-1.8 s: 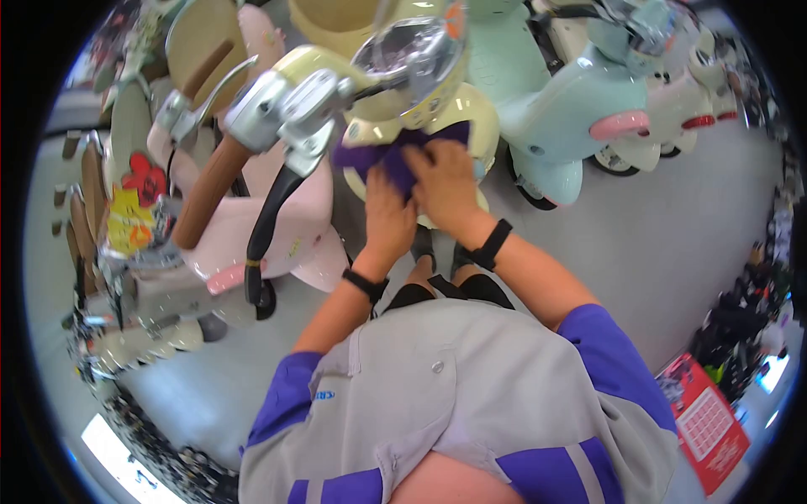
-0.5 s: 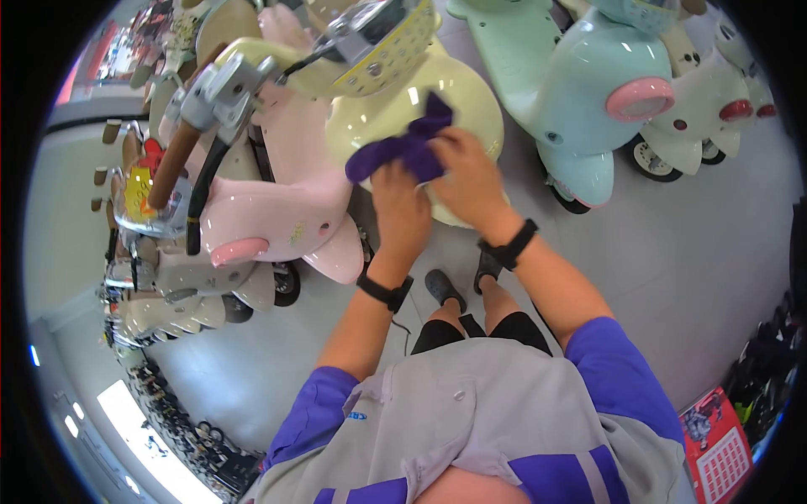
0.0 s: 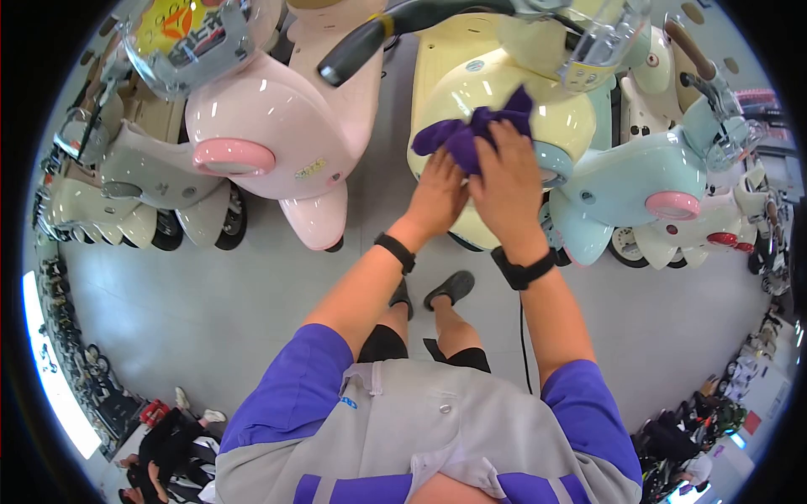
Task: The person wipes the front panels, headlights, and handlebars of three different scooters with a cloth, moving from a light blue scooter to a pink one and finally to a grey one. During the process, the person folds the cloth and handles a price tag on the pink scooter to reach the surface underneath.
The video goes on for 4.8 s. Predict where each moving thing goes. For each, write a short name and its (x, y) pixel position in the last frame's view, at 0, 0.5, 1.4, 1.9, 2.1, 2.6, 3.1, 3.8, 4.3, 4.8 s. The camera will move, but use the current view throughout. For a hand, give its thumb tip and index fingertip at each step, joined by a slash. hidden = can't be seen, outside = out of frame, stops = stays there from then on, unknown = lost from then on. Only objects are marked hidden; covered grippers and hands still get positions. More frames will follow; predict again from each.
purple cloth: (472, 135) (417, 155) (520, 180) (522, 183) (554, 181) (531, 205) (508, 213) (480, 208) (434, 185) (439, 206)
left hand: (469, 188)/(470, 150) (423, 175)/(419, 150) (506, 199)/(511, 183) (509, 202)/(519, 192) (530, 204)/(543, 191) (514, 220)/(528, 209) (492, 222)/(504, 215) (467, 214)/(476, 208) (433, 193)/(420, 179) (432, 205)/(425, 197)
right hand: (483, 170)/(486, 139) (426, 186)/(427, 174) (535, 201)/(545, 208) (538, 205)/(541, 203) (553, 194)/(568, 192) (539, 216)/(557, 212) (520, 214)/(537, 199) (485, 212)/(512, 209) (434, 198)/(422, 185) (451, 216)/(446, 205)

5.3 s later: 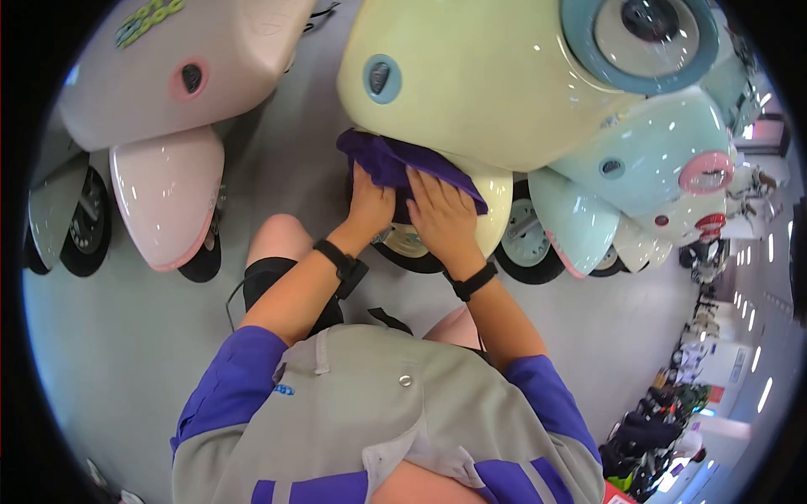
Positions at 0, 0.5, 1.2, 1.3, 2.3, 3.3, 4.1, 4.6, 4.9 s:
purple cloth: (406, 164) (451, 193) (407, 219) (437, 234) (454, 218) (475, 185) (387, 174) (398, 170) (407, 210)
left hand: (396, 177)/(397, 151) (446, 236)/(447, 201) (410, 238)/(413, 213) (433, 264)/(443, 238) (427, 247)/(447, 219) (481, 229)/(501, 205) (378, 206)/(377, 180) (418, 205)/(410, 193) (417, 251)/(422, 219)
right hand: (412, 203)/(416, 167) (458, 216)/(491, 193) (431, 259)/(424, 240) (459, 262)/(463, 243) (457, 257)/(488, 225) (487, 191)/(472, 179) (385, 225)/(380, 198) (425, 209)/(443, 167) (418, 259)/(436, 226)

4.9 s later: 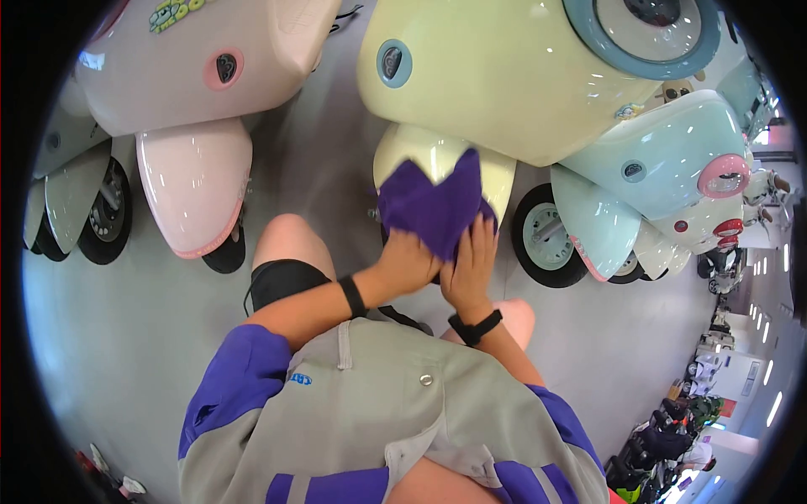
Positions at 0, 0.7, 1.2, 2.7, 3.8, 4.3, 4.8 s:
purple cloth: (436, 207) (581, 129) (524, 93) (541, 152) (544, 139) hidden hidden
left hand: (445, 247)/(451, 216) (547, 67)/(558, 35) (506, 40)/(509, 29) (525, 178)/(557, 173) (519, 154)/(543, 157) unknown
right hand: (446, 255)/(465, 223) (627, 112)/(662, 126) (565, 111)/(578, 83) (548, 182)/(560, 169) (548, 176)/(560, 158) unknown

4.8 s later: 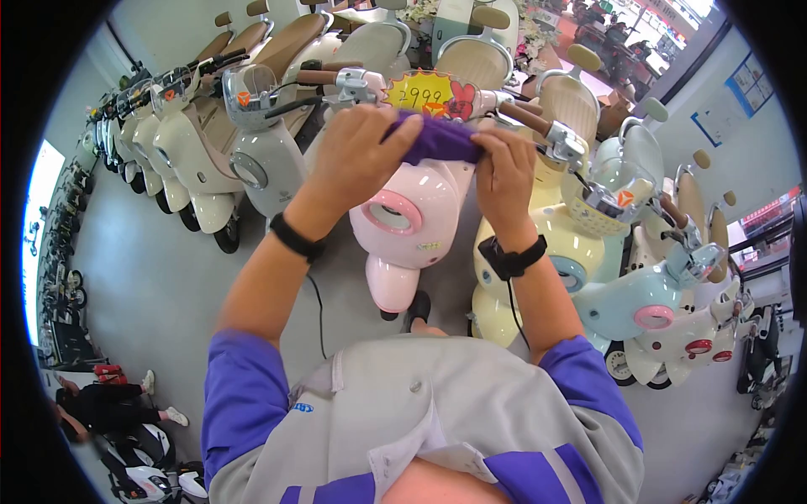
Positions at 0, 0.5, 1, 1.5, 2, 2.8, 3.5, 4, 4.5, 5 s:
purple cloth: (438, 139) (434, 101) (416, 117) (409, 116) (420, 103) (419, 109) (332, 77) (326, 88) (291, 83) (326, 68)
left hand: (395, 154)/(412, 124) (413, 127)/(421, 104) (396, 125)/(404, 109) (390, 113)/(392, 99) (406, 97)/(414, 79) (403, 122)/(414, 111) (326, 95)/(328, 80) (320, 103)/(322, 91) (293, 97)/(293, 87) (314, 80)/(316, 66)
right hand: (481, 156)/(474, 136) (436, 123)/(442, 98) (428, 130)/(434, 106) (434, 116)/(439, 108) (438, 111)/(445, 98) (432, 117)/(429, 99) (344, 83)/(336, 68) (337, 92)/(328, 79) (300, 86)/(290, 75) (339, 70)/(332, 57)

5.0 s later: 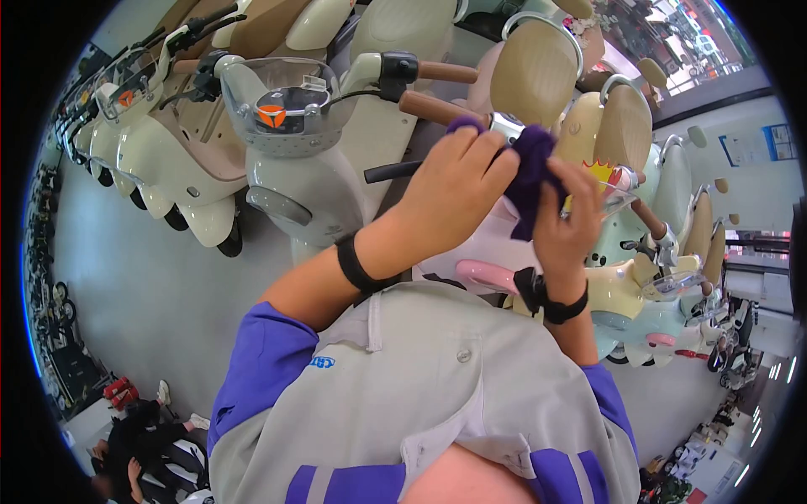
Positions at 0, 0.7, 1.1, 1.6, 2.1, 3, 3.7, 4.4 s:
purple cloth: (525, 166) (452, 120) (448, 158) (502, 225) (510, 250) (558, 255) (557, 257) (527, 258)
left hand: (492, 176)/(507, 154) (437, 151)/(448, 125) (433, 177)/(444, 159) (480, 239)/(492, 232) (494, 257)/(508, 245) (535, 279)/(548, 263) (530, 283)/(543, 262) (499, 259)/(512, 238)
right hand: (544, 178)/(546, 157) (484, 138)/(469, 109) (475, 174)/(469, 150) (511, 245)/(510, 232) (513, 267)/(518, 246) (559, 268)/(567, 257) (550, 262)/(562, 246) (534, 281)/(542, 260)

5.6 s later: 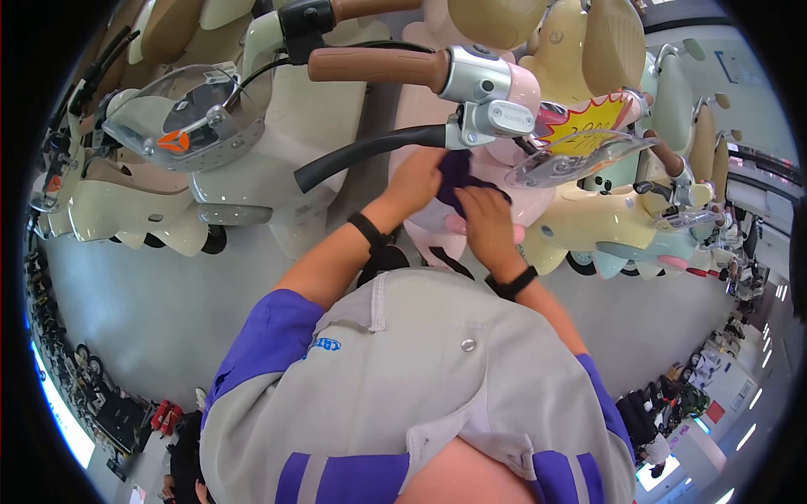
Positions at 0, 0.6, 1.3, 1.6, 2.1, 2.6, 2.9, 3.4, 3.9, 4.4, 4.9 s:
purple cloth: (462, 179) (456, 183) (582, 178) (624, 193) (524, 209) (542, 235) (486, 203) (512, 237) (505, 239) (462, 233) (469, 231)
left hand: (431, 168)/(447, 147) (431, 179)/(440, 157) (546, 197)/(576, 191) (581, 206)/(614, 200) (488, 229)/(498, 207) (528, 247)/(537, 239) (428, 221)/(438, 209) (481, 246)/(497, 239) (483, 252)/(497, 248) (435, 238)/(440, 235) (449, 231)/(452, 232)
right hand: (463, 214)/(457, 192) (467, 217)/(461, 201) (578, 191)/(601, 178) (620, 201)/(643, 192) (517, 237)/(534, 218) (544, 245)/(552, 231) (468, 235)/(476, 216) (516, 253)/(527, 236) (516, 252)/(526, 244) (450, 249)/(453, 244) (463, 234)/(472, 231)

